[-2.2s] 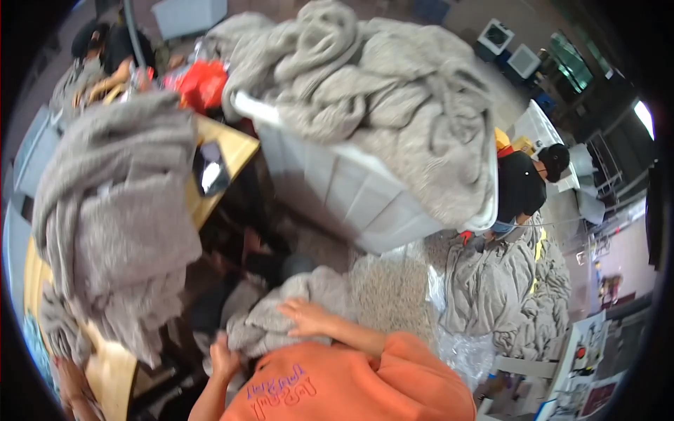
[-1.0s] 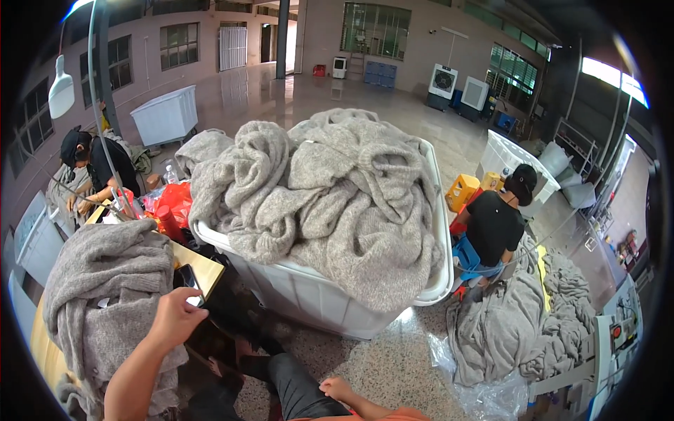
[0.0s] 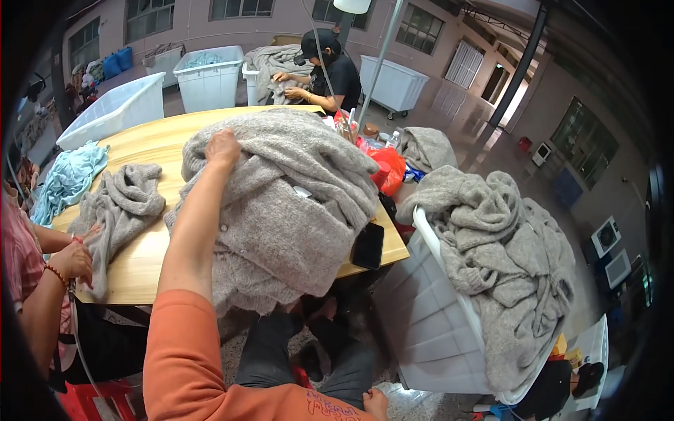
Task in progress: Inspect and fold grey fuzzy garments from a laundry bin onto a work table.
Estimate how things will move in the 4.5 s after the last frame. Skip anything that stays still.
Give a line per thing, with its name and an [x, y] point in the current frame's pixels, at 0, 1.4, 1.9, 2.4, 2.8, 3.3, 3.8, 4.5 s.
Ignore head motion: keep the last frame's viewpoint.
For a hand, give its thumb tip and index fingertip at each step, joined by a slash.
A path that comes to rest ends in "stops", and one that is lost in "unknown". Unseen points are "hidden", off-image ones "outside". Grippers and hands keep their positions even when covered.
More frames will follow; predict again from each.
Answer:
grey fuzzy cardigan: [276, 147] hidden [290, 318] [290, 355] [290, 365] [301, 372] [300, 374] [317, 374]
right hand: [363, 393]/[369, 391] [357, 395]/[362, 394] [368, 403]/[364, 378] [437, 406]/[418, 383] [406, 411]/[398, 400] [350, 386]/[367, 360] [366, 382]/[371, 377] [406, 383]/[412, 376]

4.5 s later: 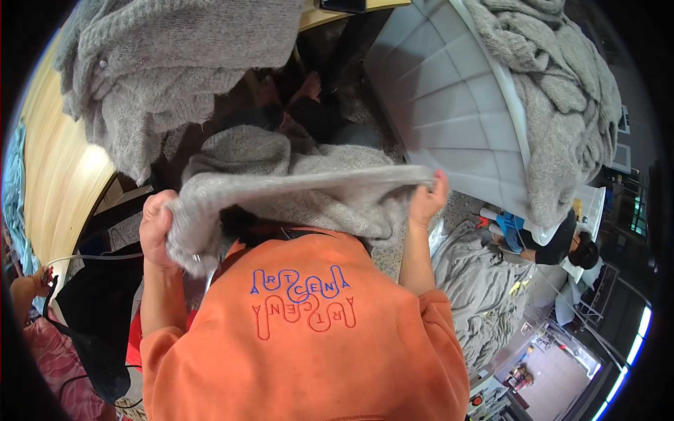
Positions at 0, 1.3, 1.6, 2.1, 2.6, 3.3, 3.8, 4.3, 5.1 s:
grey fuzzy cardigan: [300, 187] [270, 207] [266, 203] [384, 171] [406, 417] [291, 165] [287, 168] [288, 167] [282, 163]
left hand: [165, 208]/[182, 214] [130, 208]/[131, 210] [340, 304]/[331, 316] [422, 297]/[454, 225] unknown
right hand: [422, 182]/[428, 172] [414, 256]/[400, 253] [343, 231]/[327, 222] [502, 250]/[495, 200] [578, 304]/[587, 295] [338, 226]/[327, 205] [328, 233]/[327, 215] [333, 218]/[324, 202] [296, 203]/[289, 194]

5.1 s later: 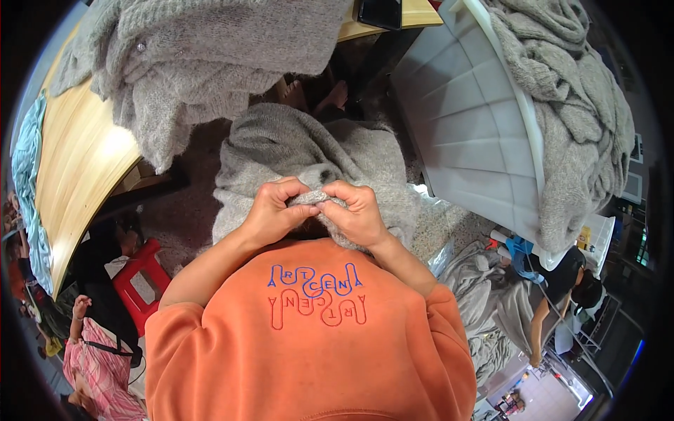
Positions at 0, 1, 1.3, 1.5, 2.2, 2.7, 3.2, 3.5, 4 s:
left hand: [315, 206]/[313, 203] [313, 197]/[316, 199] [311, 201]/[314, 201] [303, 201]/[309, 199] [293, 202]/[304, 196] [273, 185]/[276, 180] [286, 190]/[286, 193] [302, 199]/[299, 201] [294, 185]/[294, 186]
right hand: [320, 208]/[314, 199] [328, 215]/[323, 207] [325, 214]/[322, 207] [324, 208]/[319, 199] [320, 195]/[314, 188] [355, 180]/[354, 167] [308, 196]/[304, 196] [310, 194]/[310, 194] [326, 202]/[322, 189]

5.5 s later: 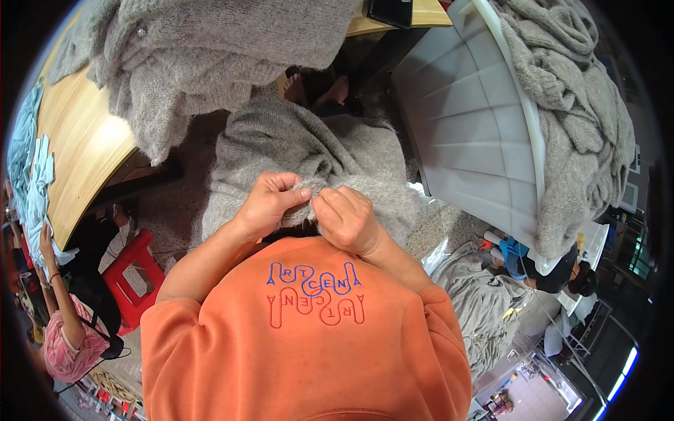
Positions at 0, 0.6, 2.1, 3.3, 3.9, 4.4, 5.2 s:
left hand: [309, 191]/[310, 197] [302, 193]/[304, 192] [298, 211]/[299, 211] [305, 206]/[301, 208] [288, 174]/[286, 177] [315, 191]/[312, 200] [307, 203]/[308, 201]
right hand: [322, 212]/[320, 203] [318, 197]/[309, 191] [347, 185]/[342, 176] [309, 197]/[310, 194] [353, 194]/[347, 181] [327, 211]/[321, 204] [326, 204]/[317, 198]

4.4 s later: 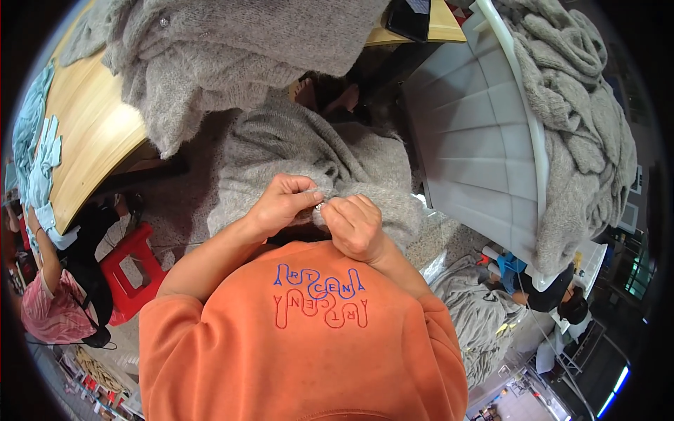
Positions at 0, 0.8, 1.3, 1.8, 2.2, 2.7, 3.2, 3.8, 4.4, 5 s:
left hand: [322, 196]/[319, 204] [313, 208]/[314, 206] [307, 195]/[307, 194] [287, 189]/[286, 187] [301, 200]/[299, 199] [298, 178]/[299, 181] [306, 190]/[306, 193] [309, 200]/[307, 198] [316, 201]/[316, 202] [309, 183]/[311, 181]
right hand: [333, 217]/[328, 209] [331, 210]/[324, 203] [325, 203]/[326, 200] [355, 190]/[357, 189] [312, 201]/[313, 198] [354, 216]/[354, 208] [330, 200]/[327, 187] [321, 199]/[319, 201] [325, 198]/[322, 196] [357, 214]/[355, 207]

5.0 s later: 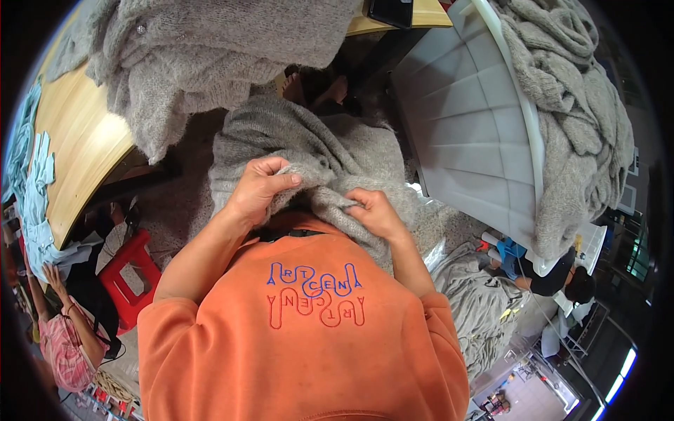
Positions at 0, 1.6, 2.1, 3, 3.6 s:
grey fuzzy cardigan: [311, 163] [306, 162] [307, 160] [327, 160] [616, 182]
left hand: [299, 178]/[301, 175] [303, 194]/[304, 192] [301, 190]/[305, 186] [282, 168]/[286, 150] unknown
right hand: [351, 207]/[348, 199] [321, 197]/[317, 191] [321, 189]/[322, 190] [349, 192]/[348, 176] [400, 195]/[395, 192]

